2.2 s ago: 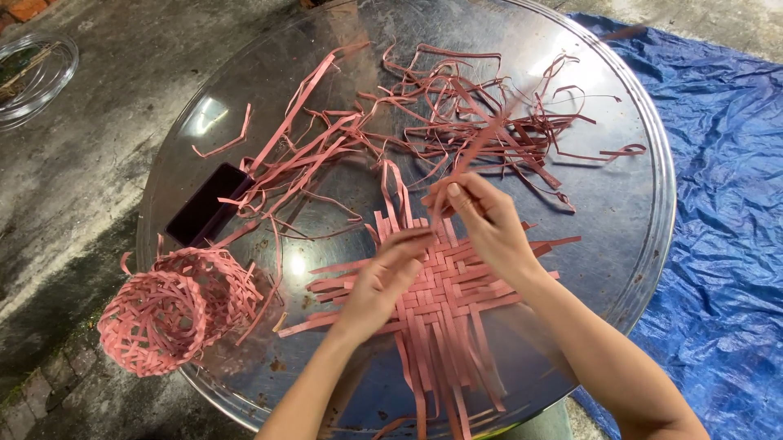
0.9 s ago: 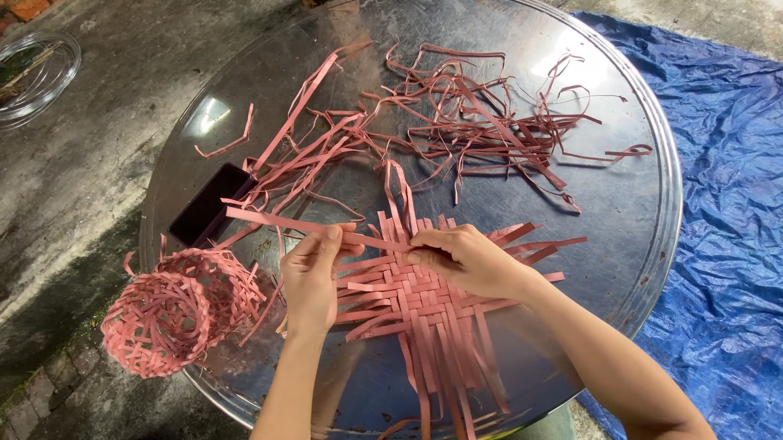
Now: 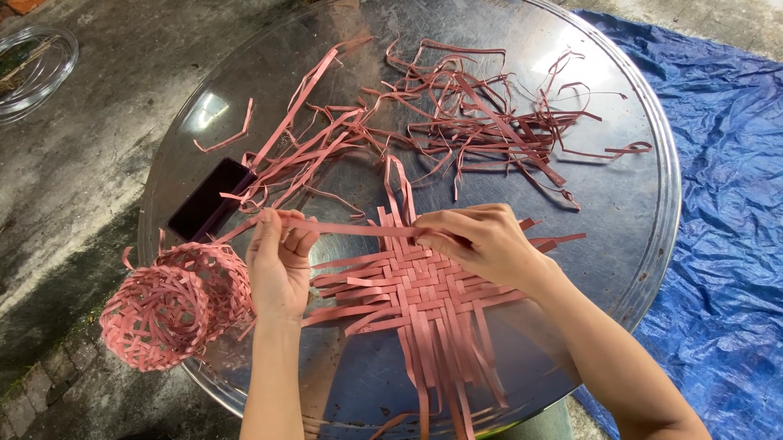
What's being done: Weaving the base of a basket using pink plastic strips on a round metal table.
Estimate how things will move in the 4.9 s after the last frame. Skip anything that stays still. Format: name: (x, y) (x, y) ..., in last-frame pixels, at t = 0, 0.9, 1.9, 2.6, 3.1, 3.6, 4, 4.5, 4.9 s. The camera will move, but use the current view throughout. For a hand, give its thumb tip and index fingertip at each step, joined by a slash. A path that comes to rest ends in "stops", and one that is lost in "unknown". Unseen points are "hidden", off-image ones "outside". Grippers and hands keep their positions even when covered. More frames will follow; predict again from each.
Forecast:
long pink plastic strip: (345, 230) (364, 232) (342, 228) (340, 231) (353, 202) (394, 167) (394, 170) (419, 139) (393, 156)
left hand: (266, 216)/(286, 213) (298, 227)/(294, 206) (268, 214)/(268, 202) (275, 221)/(286, 198) (351, 227)/(351, 197) (396, 247)/(375, 223) (395, 258)/(374, 224) (389, 254)/(369, 208) (380, 249)/(380, 229)
right hand: (422, 232)/(410, 225) (438, 207)/(440, 207) (411, 258)/(409, 264) (422, 240)/(414, 238) (448, 207)/(437, 214) (448, 209)/(443, 211) (448, 210)/(436, 207) (454, 201)/(442, 195) (437, 218)/(425, 212)

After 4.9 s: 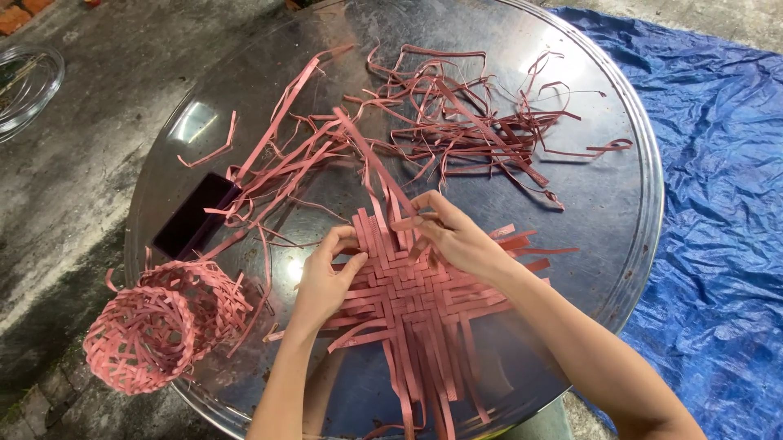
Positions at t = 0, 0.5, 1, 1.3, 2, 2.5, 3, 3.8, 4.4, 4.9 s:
pink woven basket base: (411, 284) (416, 287) (418, 296) (418, 298) (418, 295) (423, 304) (424, 304) (404, 293) stops
long pink plastic strip: (373, 161) (372, 170) (354, 175) (397, 153) (377, 151) (349, 159) (336, 164) (402, 139) (386, 171) (361, 204)
left hand: (366, 255)/(365, 235) (370, 258)/(376, 257) (388, 268)/(382, 239) (388, 267)/(388, 254) (395, 270)/(385, 261) (406, 275)/(387, 236) (401, 261)/(396, 254) (380, 257)/(379, 231) (378, 256)/(382, 243) (379, 253)/(383, 262)
right hand: (420, 222)/(408, 216) (415, 227)/(402, 223) (408, 232)/(395, 225) (428, 213)/(418, 203) (412, 210)/(401, 202) (403, 223)/(388, 218) (402, 230)/(392, 223) (445, 203)/(437, 191) (433, 214)/(425, 208) (428, 224)/(413, 223)

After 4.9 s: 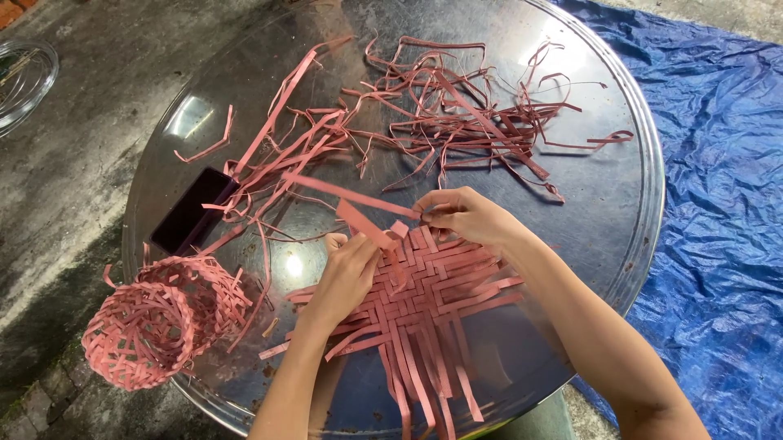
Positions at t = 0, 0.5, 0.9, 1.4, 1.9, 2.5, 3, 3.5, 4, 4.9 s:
long pink plastic strip: (361, 198) (359, 237) (364, 244) hidden hidden hidden hidden hidden hidden hidden
left hand: (380, 247)/(384, 257) (392, 262)/(411, 246) (395, 264)/(414, 244) (393, 246)/(375, 201) (368, 235)/(350, 201) (411, 314)/(385, 240) (433, 312)/(385, 250) (429, 307)/(390, 243) (354, 255)/(352, 242) (338, 257)/(349, 257)
right hand: (429, 218)/(413, 217) (435, 229)/(418, 227) (430, 228)/(416, 225) (439, 234)/(433, 224) (442, 232)/(434, 223) (446, 232)/(429, 218) (433, 253)/(424, 246) (422, 265)/(426, 252) (435, 264)/(417, 233) (438, 266)/(419, 233)

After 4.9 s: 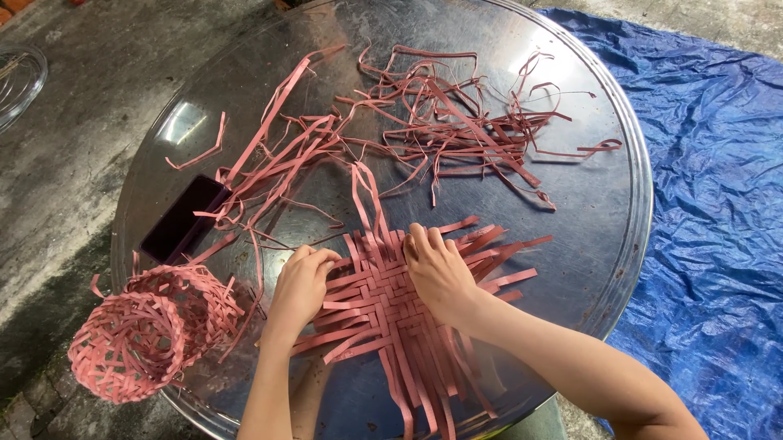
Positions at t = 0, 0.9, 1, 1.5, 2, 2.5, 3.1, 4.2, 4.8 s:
left hand: (330, 264)/(342, 264) (407, 311)/(369, 255) (407, 312)/(370, 256) (406, 314)/(371, 257) (402, 312)/(372, 263) (402, 313)/(371, 269) (403, 312)/(369, 259) (375, 324)/(363, 267) (384, 312)/(369, 254)
right hand: (430, 272)/(412, 240) (434, 271)/(409, 241) (433, 270)/(410, 242) (426, 271)/(418, 249) (429, 272)/(415, 249) (426, 269)/(408, 245) (423, 270)/(415, 248) (423, 266)/(415, 252) (426, 249)/(418, 235)

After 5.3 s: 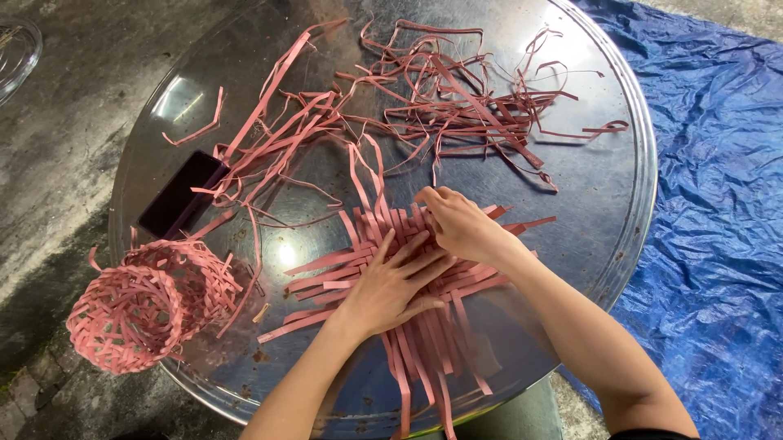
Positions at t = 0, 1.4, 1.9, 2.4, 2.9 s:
right hand: (437, 218)/(421, 207) (413, 221)/(414, 208) (416, 216)/(422, 216) (425, 223)/(424, 214) (415, 213)/(417, 211)

